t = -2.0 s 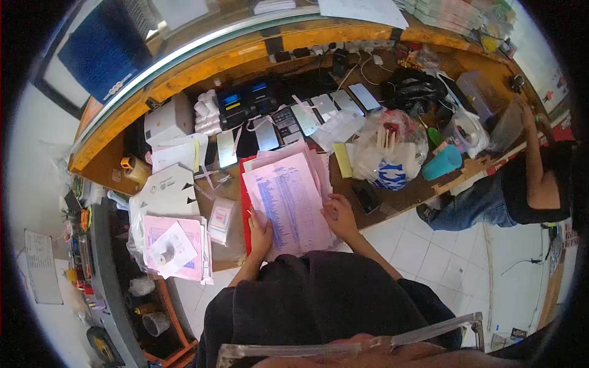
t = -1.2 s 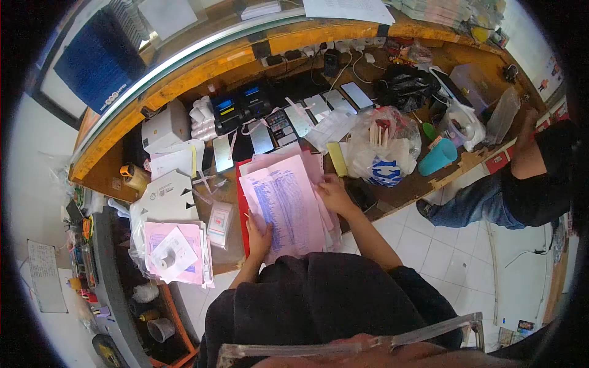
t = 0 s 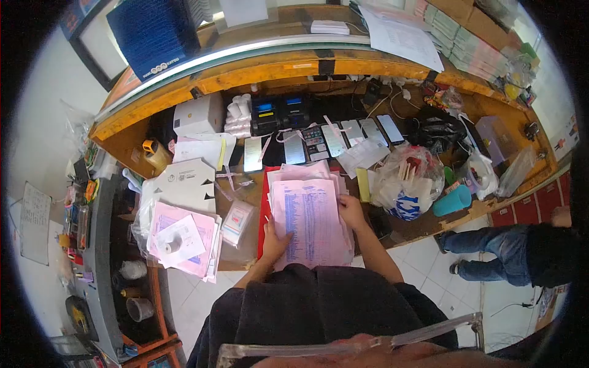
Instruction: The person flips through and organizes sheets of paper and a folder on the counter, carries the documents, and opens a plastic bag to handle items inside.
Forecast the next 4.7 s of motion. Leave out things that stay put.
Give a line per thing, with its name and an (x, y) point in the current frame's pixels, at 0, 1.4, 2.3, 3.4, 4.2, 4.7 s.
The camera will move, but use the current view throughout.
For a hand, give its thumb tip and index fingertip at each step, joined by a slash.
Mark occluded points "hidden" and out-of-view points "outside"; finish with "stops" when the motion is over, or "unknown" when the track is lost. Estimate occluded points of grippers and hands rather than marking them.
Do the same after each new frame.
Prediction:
left hand: (290, 235)/(269, 215) (289, 234)/(268, 217) (276, 223)/(280, 219) (283, 231)/(272, 217) (283, 232)/(272, 217) (282, 227)/(277, 217)
right hand: (336, 203)/(334, 199) (336, 200)/(337, 193) (334, 199)/(334, 190) (306, 240)/(298, 232) (294, 235)/(291, 228) (294, 233)/(288, 231)

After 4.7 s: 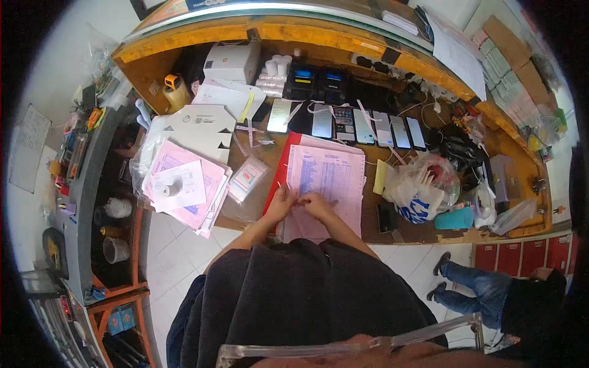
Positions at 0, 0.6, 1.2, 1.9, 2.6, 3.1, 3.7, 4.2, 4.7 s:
stack of pink printed papers: (327, 186) (327, 186) (327, 186) (327, 186) (327, 186) (326, 183) (327, 182) (342, 179) (338, 189)
white papers with a yellow sheet: (229, 99) (229, 99) (224, 98) (261, 78) (319, 190) (320, 192) (322, 192) (335, 208) (334, 214)
left hand: (295, 196)/(291, 184) (290, 205)/(292, 192) (293, 199)/(292, 195) (292, 206)/(295, 198) (305, 207)/(295, 190) (307, 205)/(286, 179) (309, 204)/(306, 190) (311, 190)/(308, 180) (315, 206)/(307, 188)
right hand: (304, 204)/(298, 202) (289, 177)/(295, 165) (228, 95)/(244, 87) (280, 80)/(288, 77) (338, 209)/(359, 196) (345, 206)/(364, 197) (350, 210)/(360, 196) (371, 204)/(383, 188) (362, 220)/(375, 203)

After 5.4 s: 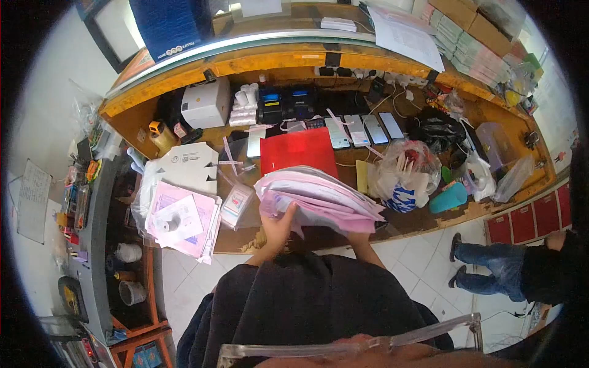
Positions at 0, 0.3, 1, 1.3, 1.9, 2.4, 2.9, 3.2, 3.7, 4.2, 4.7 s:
stack of pink printed papers: (318, 199) (317, 200) (255, 202) (187, 239) (136, 279) (100, 250) (83, 228) (87, 217) (82, 194) (81, 183) (83, 184)
white papers with a yellow sheet: (315, 220) (319, 228) (268, 236) (208, 262) (148, 287) (103, 254) (86, 235) (90, 229) (85, 202) (85, 190) (86, 192)
clear plastic bag: hidden hidden hidden hidden (114, 141) (114, 141) (114, 141) (114, 141) (133, 131) (127, 123) (121, 121)
left hand: (295, 205)/(285, 196) (299, 215)/(289, 207) (243, 231)/(233, 219) (196, 278)/(190, 262) (144, 300)/(146, 296) (106, 273)/(109, 268) (91, 244)/(91, 240) (91, 239)/(92, 235) (85, 213)/(85, 215) (85, 200)/(85, 203) (86, 203)/(86, 205)
right hand: (342, 215)/(349, 202) (333, 217)/(345, 201) (289, 219)/(286, 204) (221, 241)/(213, 227) (149, 269)/(144, 258) (107, 239)/(107, 224) (87, 224)/(86, 202) (98, 190)/(101, 192) (136, 132)/(142, 128) (132, 127)/(135, 128) (124, 106)/(128, 105)

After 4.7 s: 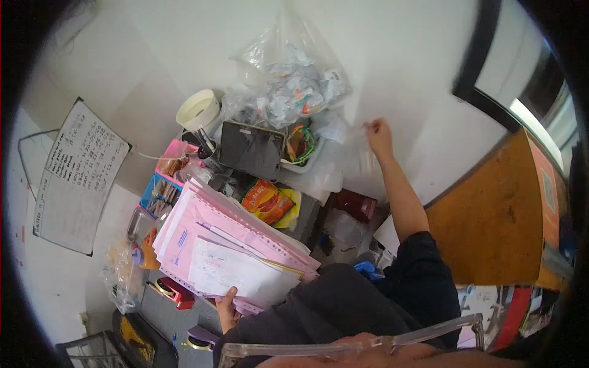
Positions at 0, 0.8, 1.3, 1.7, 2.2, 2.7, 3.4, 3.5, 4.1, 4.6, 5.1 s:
stack of pink printed papers: (230, 247) outside outside outside outside (496, 311) (514, 348) stops
white papers with a yellow sheet: (241, 272) outside outside outside outside (490, 318) (509, 348) stops
clear plastic bag: (350, 155) outside outside outside outside hidden outside outside outside outside outside
left hand: (236, 290)/(224, 279) outside outside outside outside (487, 326)/(486, 314) unknown
right hand: (364, 129)/(370, 131) outside outside unknown

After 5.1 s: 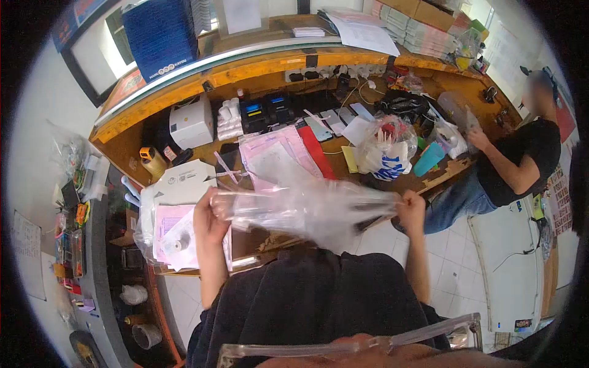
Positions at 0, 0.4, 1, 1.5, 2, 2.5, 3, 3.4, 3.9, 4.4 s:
clear plastic bag: (308, 210) (318, 221) (259, 194) (261, 206) (256, 230) (260, 227) stops
left hand: (223, 193)/(230, 198) (291, 218)/(290, 210) (171, 189)/(166, 175) (214, 223)/(209, 218) (209, 261)/(203, 257) (254, 171)/(243, 171) (263, 182)/(251, 171) (265, 185)/(247, 171) (269, 188)/(250, 169) (270, 190)/(253, 171)
right hand: (388, 203)/(393, 206) (350, 207)/(342, 184) (362, 159)/(356, 132) (297, 174)/(291, 151) (311, 174)/(322, 167) (295, 162)/(310, 147) (287, 169)/(296, 163) (293, 160)/(297, 155) (290, 167)/(294, 156) (286, 166)/(293, 154)

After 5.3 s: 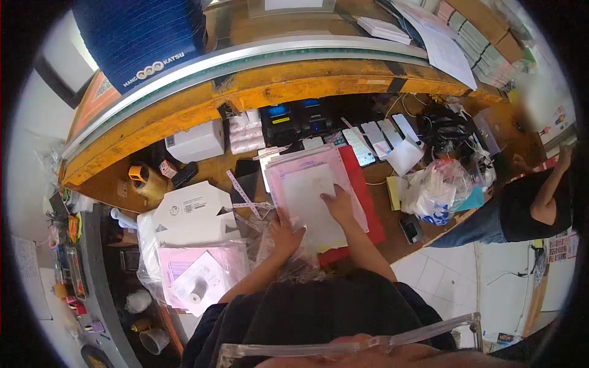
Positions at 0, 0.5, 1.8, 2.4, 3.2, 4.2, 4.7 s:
stack of pink printed papers: (315, 193) (315, 193) (341, 177) (324, 234) (330, 199) (327, 205) (331, 210)
white papers with a yellow sheet: (314, 206) (312, 206) (333, 196) (329, 205) (325, 214) (308, 217) (312, 224)
left hand: (303, 231)/(278, 208) (302, 233)/(278, 208) (310, 186)/(310, 174) (298, 241)/(300, 237) (297, 211)/(295, 205) (309, 209)/(292, 199) (312, 221)/(306, 202)
right hand: (320, 197)/(331, 185) (338, 198)/(345, 186) (362, 198)/(368, 179) (351, 247)/(344, 234) (357, 218)/(368, 206) (315, 215)/(320, 195) (319, 226)/(327, 202)

